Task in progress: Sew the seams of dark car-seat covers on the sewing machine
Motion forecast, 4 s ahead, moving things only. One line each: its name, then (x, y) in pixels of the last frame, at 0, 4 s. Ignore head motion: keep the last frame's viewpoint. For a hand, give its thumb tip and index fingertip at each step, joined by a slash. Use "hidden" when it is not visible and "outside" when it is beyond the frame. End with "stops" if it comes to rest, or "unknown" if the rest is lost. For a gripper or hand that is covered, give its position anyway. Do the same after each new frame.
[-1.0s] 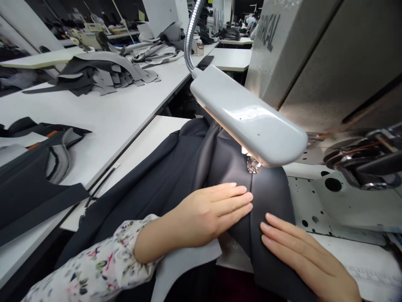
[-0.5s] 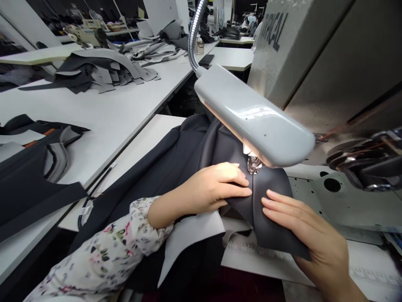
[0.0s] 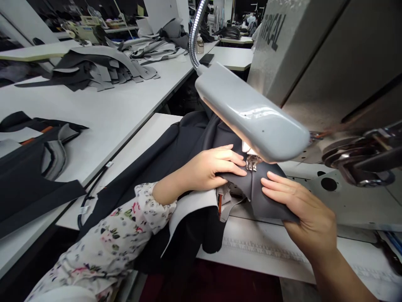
black and gray seat cover with orange trim: (35, 168) outside
left hand: (227, 173)/(245, 177) (130, 212)/(124, 222)
right hand: (284, 201)/(263, 194) (158, 206)/(152, 184)

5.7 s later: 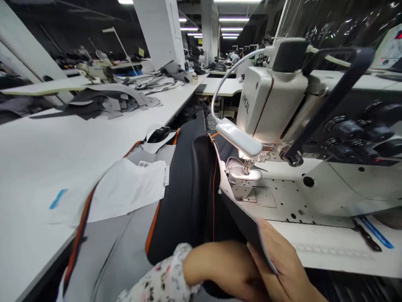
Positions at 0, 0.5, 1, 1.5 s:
black and gray seat cover with orange trim: (179, 206) (187, 208) (189, 206) (190, 210)
right hand: (252, 252)/(243, 220) (271, 223)/(265, 219) (263, 208)/(256, 213) (268, 207)/(263, 210)

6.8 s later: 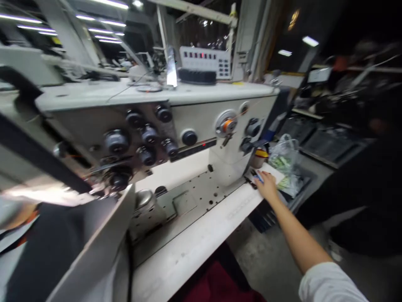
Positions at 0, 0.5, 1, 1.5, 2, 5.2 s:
black and gray seat cover with orange trim: hidden hidden (53, 296) outside outside (75, 280)
right hand: (255, 178)/(259, 174) (246, 183)/(249, 179) (245, 181)/(247, 177) (148, 270)/(149, 265) (160, 269)/(170, 269) (167, 237)/(170, 240)

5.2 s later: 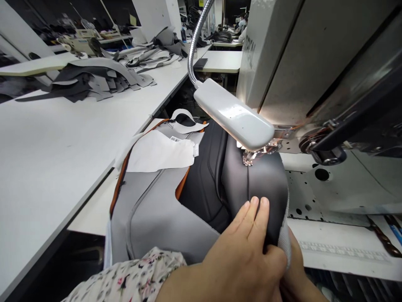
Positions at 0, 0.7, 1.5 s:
black and gray seat cover with orange trim: (198, 193) (198, 175) (197, 181)
left hand: (282, 267)/(265, 254) (272, 221)/(266, 209) (271, 248)/(267, 215)
right hand: (270, 221)/(262, 222) (261, 185)/(260, 185) (249, 204)/(250, 197)

